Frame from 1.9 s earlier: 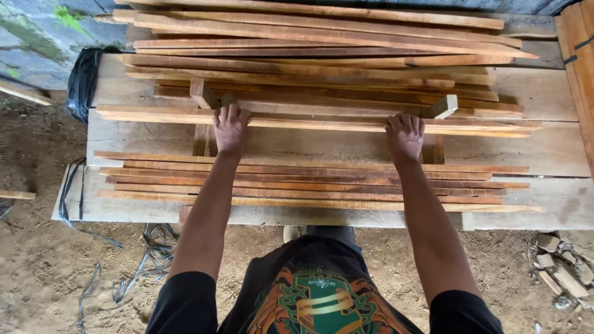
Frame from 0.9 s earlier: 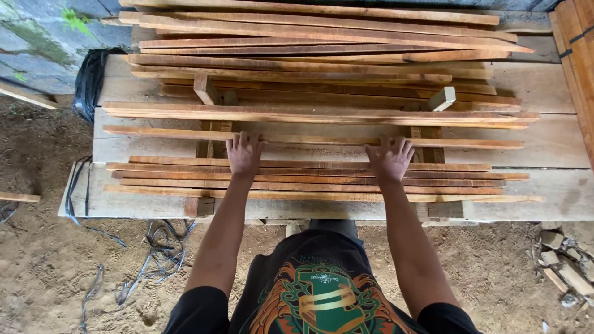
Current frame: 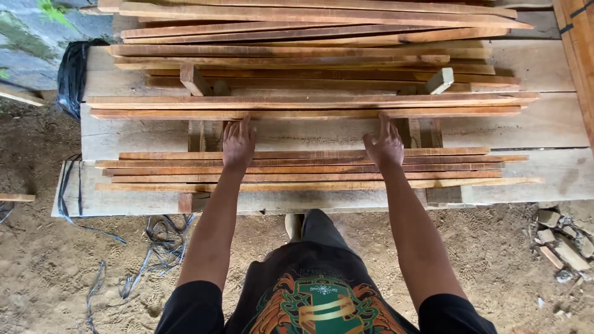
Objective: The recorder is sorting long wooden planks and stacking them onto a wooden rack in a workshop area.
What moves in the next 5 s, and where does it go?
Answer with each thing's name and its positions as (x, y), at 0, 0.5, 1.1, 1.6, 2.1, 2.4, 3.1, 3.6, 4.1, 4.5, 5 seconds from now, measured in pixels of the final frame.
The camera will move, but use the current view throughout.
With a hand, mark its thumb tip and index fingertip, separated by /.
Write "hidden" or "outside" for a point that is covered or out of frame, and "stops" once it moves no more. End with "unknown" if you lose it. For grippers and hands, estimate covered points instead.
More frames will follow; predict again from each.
shorter reddish wooden plank: (305, 154) (298, 151) (297, 141) (303, 129) (294, 128) stops
pointed reddish wooden plank: (312, 162) (312, 162) (312, 162) (312, 162) (303, 170) (305, 160) (305, 147) (305, 131) (309, 128) (309, 128) hidden
reddish-brown wooden plank: (304, 170) (304, 170) (304, 170) (304, 170) (304, 170) (304, 170) (304, 170) (304, 170) (303, 178) (299, 162) (307, 133)
left hand: (253, 127)/(247, 117) (255, 155)/(243, 139) (233, 143)/(229, 133) (240, 132)/(234, 126) (257, 166)/(250, 167) (258, 165)/(245, 151) (247, 153)/(241, 139) (242, 151)/(237, 136) (258, 174)/(249, 162) (253, 159)/(242, 149) (240, 132)/(233, 127)
right hand: (367, 136)/(379, 117) (348, 156)/(357, 140) (369, 140)/(385, 136) (371, 126)/(379, 120) (350, 163)/(352, 163) (349, 165)/(357, 151) (353, 151)/(362, 138) (351, 157)/(358, 143) (354, 174)/(359, 164) (354, 163)/(361, 146) (374, 128)/(378, 129)

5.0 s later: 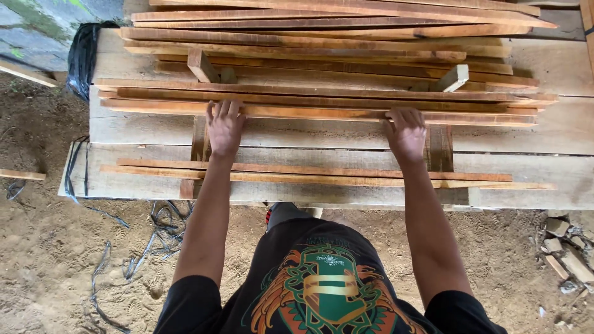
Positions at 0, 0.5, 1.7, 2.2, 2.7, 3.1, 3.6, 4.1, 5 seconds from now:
reddish-brown wooden plank: (317, 112) (309, 102) (309, 102) (309, 102) (309, 102) (309, 102) (309, 102) hidden hidden
orange-brown wooden plank: (315, 171) (315, 171) (309, 137) (308, 127) (310, 111) stops
long pale wooden plank: (325, 180) (325, 180) (325, 180) (325, 180) (325, 180) (312, 162) (314, 144) (318, 104) (321, 91)
left hand: (249, 115)/(241, 109) (253, 131)/(247, 123) (266, 137)/(253, 132) (263, 136)/(256, 120) (264, 145)/(261, 136) (258, 161)/(252, 151) (250, 146)/(252, 132) (252, 109)/(248, 101) (252, 107)/(249, 102)
right hand: (383, 119)/(387, 119) (374, 136)/(380, 126) (354, 146)/(366, 136) (362, 142)/(370, 124) (356, 152)/(361, 144) (353, 169)/(362, 161) (377, 153)/(379, 139) (381, 114)/(386, 109) (379, 110)/(384, 102)

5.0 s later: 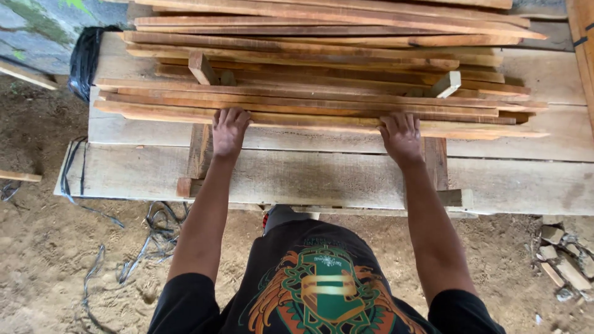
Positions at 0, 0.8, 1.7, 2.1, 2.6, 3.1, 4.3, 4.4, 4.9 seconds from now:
long tan wooden plank: (321, 94) (316, 94) (313, 91) (302, 95) (305, 95) (312, 95) (315, 87) stops
left hand: (251, 122)/(248, 118) (263, 128)/(266, 91) (262, 116)/(266, 86) (259, 105)/(263, 98) (236, 103)/(243, 91) (238, 120)/(246, 82) (253, 108)/(250, 83) (252, 107)/(251, 87) (251, 109)/(250, 92)
right hand: (376, 128)/(382, 121) (349, 139)/(348, 88) (350, 116)/(350, 90) (352, 116)/(348, 100) (375, 137)/(378, 96) (381, 131)/(384, 89) (371, 119)/(378, 102) (374, 118)/(379, 100) (382, 111)/(386, 94)

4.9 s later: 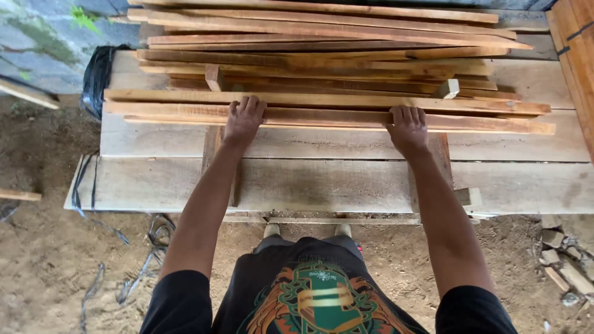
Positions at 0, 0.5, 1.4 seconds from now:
pointed reddish wooden plank: hidden (318, 154) (317, 184)
left hand: (261, 124)/(261, 107) (257, 157)/(256, 146) (269, 190)/(257, 174)
right hand: (387, 127)/(392, 112) (373, 163)/(376, 151) (363, 190)/(376, 180)

